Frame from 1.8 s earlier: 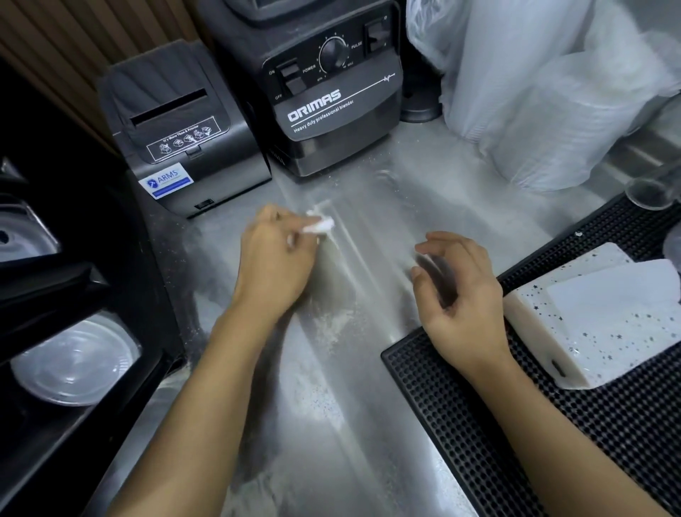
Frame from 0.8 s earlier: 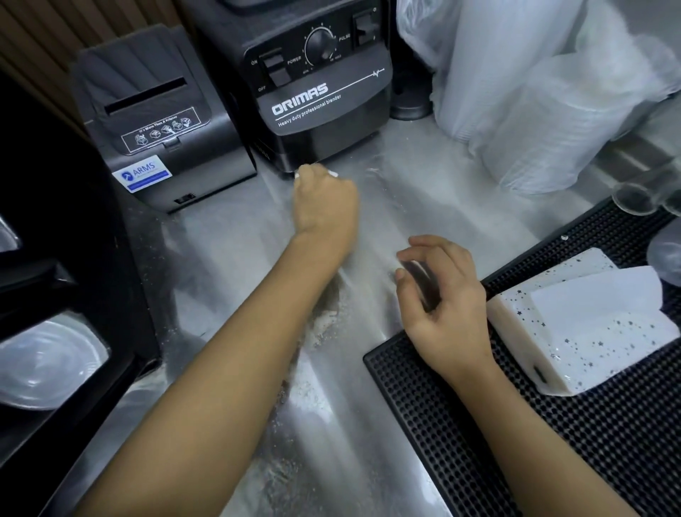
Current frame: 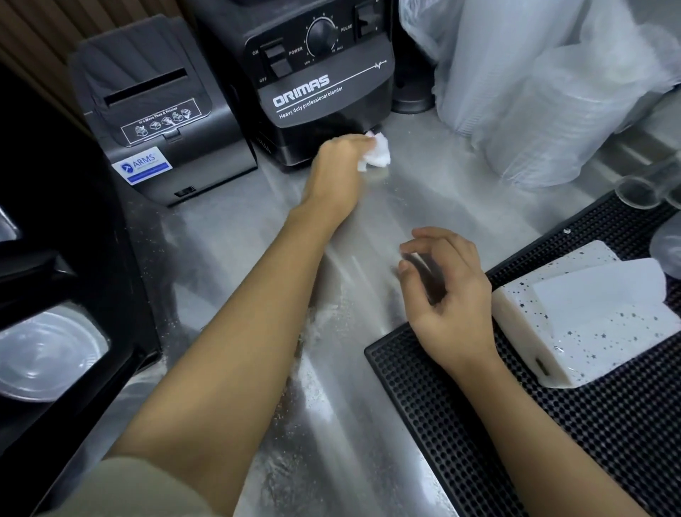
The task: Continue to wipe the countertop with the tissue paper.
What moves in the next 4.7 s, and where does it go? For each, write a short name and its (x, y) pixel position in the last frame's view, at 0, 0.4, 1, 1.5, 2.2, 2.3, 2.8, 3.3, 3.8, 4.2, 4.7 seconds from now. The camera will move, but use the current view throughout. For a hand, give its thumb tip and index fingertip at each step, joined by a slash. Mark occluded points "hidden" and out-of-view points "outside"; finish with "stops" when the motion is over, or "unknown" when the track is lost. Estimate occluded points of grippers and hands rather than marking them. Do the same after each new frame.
white tissue paper: (376, 151) (355, 284) (348, 312) (431, 287) (321, 366) (316, 362) (333, 393) (315, 414) (335, 450) (334, 396) (296, 486)
left hand: (352, 166)/(373, 145) (315, 303)/(350, 283) (329, 325)/(353, 325) (410, 304)/(435, 297) (279, 383)/(321, 369) (273, 374)/(312, 363) (297, 397)/(331, 388) (277, 437)/(313, 416) (291, 475)/(333, 456) (305, 413)/(340, 396) (272, 516)/(306, 485)
right hand: (408, 261)/(403, 251) (407, 261)/(402, 251) (444, 284)/(433, 267) (419, 355)/(415, 329) (408, 360)/(397, 341) (406, 360)/(394, 341) (388, 362)/(377, 354) (388, 366)/(378, 359) (474, 489)/(454, 444) (471, 479)/(457, 442) (483, 492)/(459, 456)

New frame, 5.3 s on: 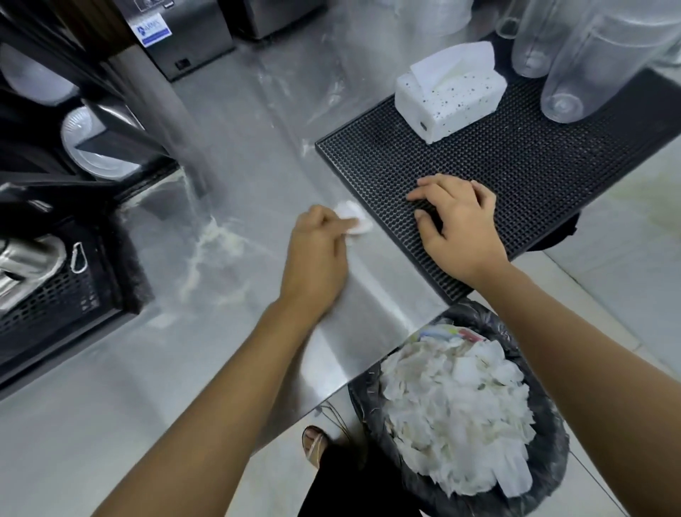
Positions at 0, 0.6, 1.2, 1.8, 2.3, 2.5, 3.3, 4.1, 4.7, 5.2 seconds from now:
white tissue paper: (354, 217) (357, 269) (350, 299) (315, 330) (178, 265) (272, 287) (178, 224) (319, 323) (362, 306) (374, 296)
left hand: (332, 239)/(352, 222) (339, 297)/(358, 271) (333, 327)/(348, 303) (309, 365)/(319, 331) (170, 288)/(178, 269) (261, 321)/(276, 296) (157, 244)/(174, 226) (316, 358)/(328, 325) (349, 336)/(362, 308) (358, 325)/(372, 300)
right hand: (422, 211)/(410, 197) (422, 212)/(410, 198) (407, 256)/(387, 237) (411, 256)/(389, 236) (401, 259)/(383, 238) (364, 306)/(343, 289) (405, 268)/(399, 242) (433, 255)/(398, 237) (439, 259)/(403, 237) (437, 258)/(401, 237)

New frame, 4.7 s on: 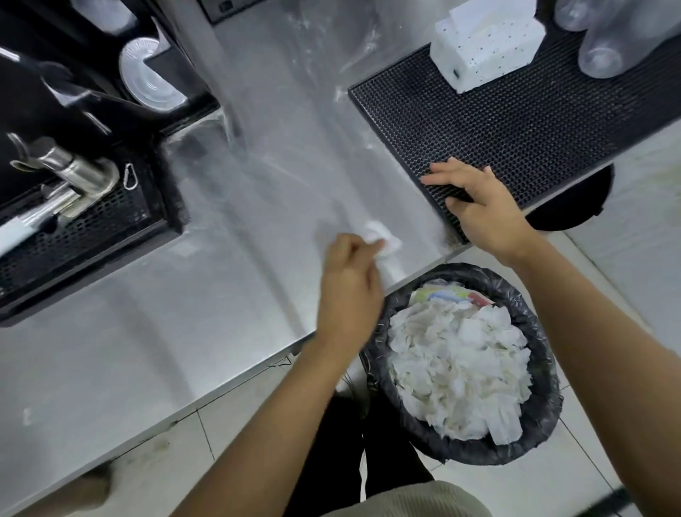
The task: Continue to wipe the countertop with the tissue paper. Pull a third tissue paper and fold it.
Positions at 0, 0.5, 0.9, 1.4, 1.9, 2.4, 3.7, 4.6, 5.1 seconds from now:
white tissue paper: (381, 239) (393, 231) (418, 221) (305, 146) (388, 235) (422, 268) outside outside outside
left hand: (367, 264)/(381, 241) (376, 256)/(391, 235) (396, 241)/(415, 226) (291, 170)/(310, 152) (368, 251)/(382, 230) (410, 264)/(419, 260) outside outside outside
right hand: (457, 203)/(425, 180) (456, 203)/(423, 180) (456, 201)/(423, 180) (456, 202)/(424, 181) (457, 201)/(425, 182) (466, 209)/(455, 185) outside outside outside

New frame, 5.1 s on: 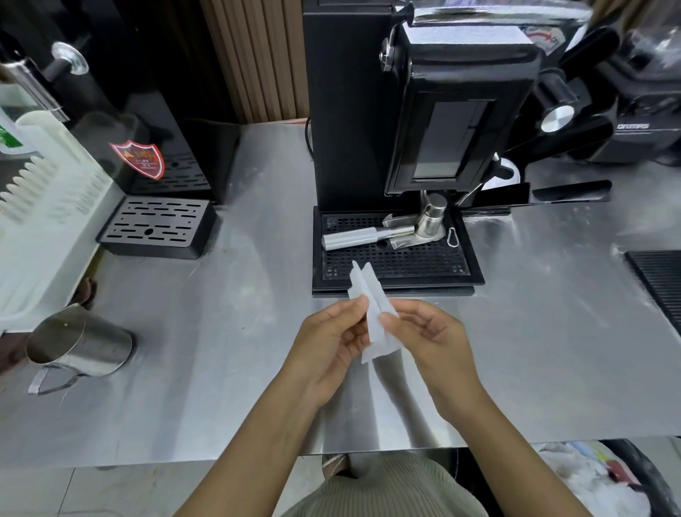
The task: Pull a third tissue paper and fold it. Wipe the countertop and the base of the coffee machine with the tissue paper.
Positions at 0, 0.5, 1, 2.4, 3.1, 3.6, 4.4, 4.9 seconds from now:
white tissue paper: (372, 309) (365, 308) (352, 337) (368, 305) (357, 316) (324, 335) (302, 266) (289, 290)
left hand: (365, 301)/(377, 305) (317, 293)/(345, 292) (316, 296)/(337, 295) (357, 306)/(358, 296) (349, 312)/(346, 295) (338, 332)/(336, 327) (284, 276)/(299, 270) (276, 305)/(288, 294)
right hand: (384, 319)/(383, 304) (426, 298)/(414, 304) (383, 341)/(367, 324) (380, 313)/(384, 304) (377, 309)/(375, 300) (341, 373)/(325, 336) (365, 290)/(354, 279) (370, 282)/(357, 275)

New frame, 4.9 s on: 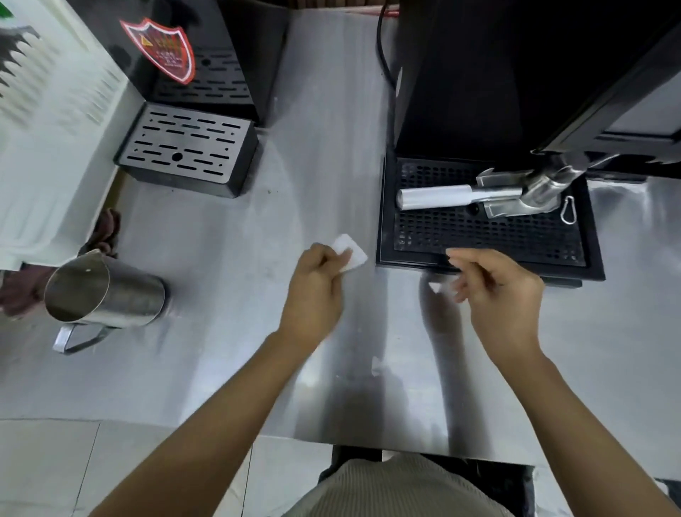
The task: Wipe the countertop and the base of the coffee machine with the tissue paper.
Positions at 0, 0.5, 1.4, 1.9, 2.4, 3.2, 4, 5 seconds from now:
white tissue paper: (348, 253) (338, 307) (434, 306) (455, 284) (404, 281) (606, 297) (508, 333) (477, 359)
left hand: (331, 270)/(345, 257) (321, 334)/(335, 305) (418, 321)/(433, 308) (448, 297)/(450, 297) (408, 299)/(409, 293) (599, 310)/(595, 305) (494, 353)/(503, 330) (481, 391)/(477, 355)
right hand: (461, 263)/(448, 254) (453, 301)/(452, 323) (514, 352)/(500, 329) (608, 383)/(598, 363) (636, 395)/(625, 379) (640, 386)/(631, 358) (616, 384)/(609, 381) (663, 395)/(637, 380)

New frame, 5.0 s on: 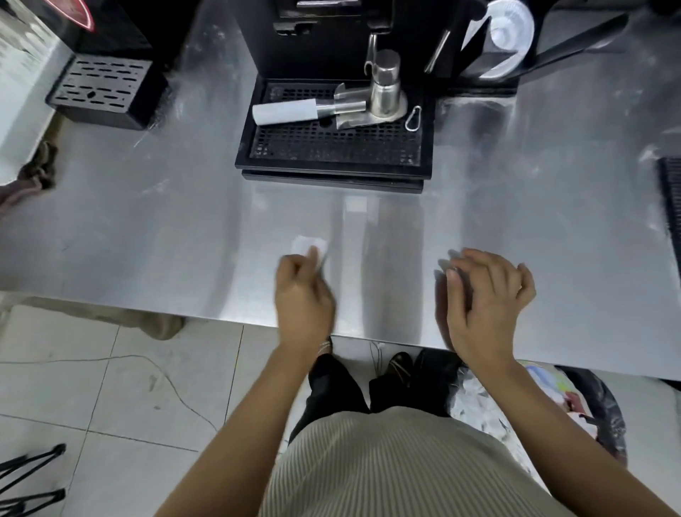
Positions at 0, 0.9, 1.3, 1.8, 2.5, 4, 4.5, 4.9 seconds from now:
white tissue paper: (310, 249) (340, 258) (432, 293) (374, 274) (407, 225) (444, 182) (483, 193) (514, 219)
left hand: (310, 276)/(314, 248) (338, 285)/(346, 259) (428, 322)/(439, 290) (368, 298)/(386, 269) (402, 245)/(407, 227) (431, 202)/(451, 186) (465, 217)/(485, 201) (494, 237)/(508, 224)
right hand: (457, 271)/(450, 266) (497, 240)/(490, 279) (549, 244)/(545, 232) (570, 273)/(575, 268) (646, 281)/(617, 294) (478, 250)/(471, 249) (562, 260)/(537, 274) outside/(668, 276)

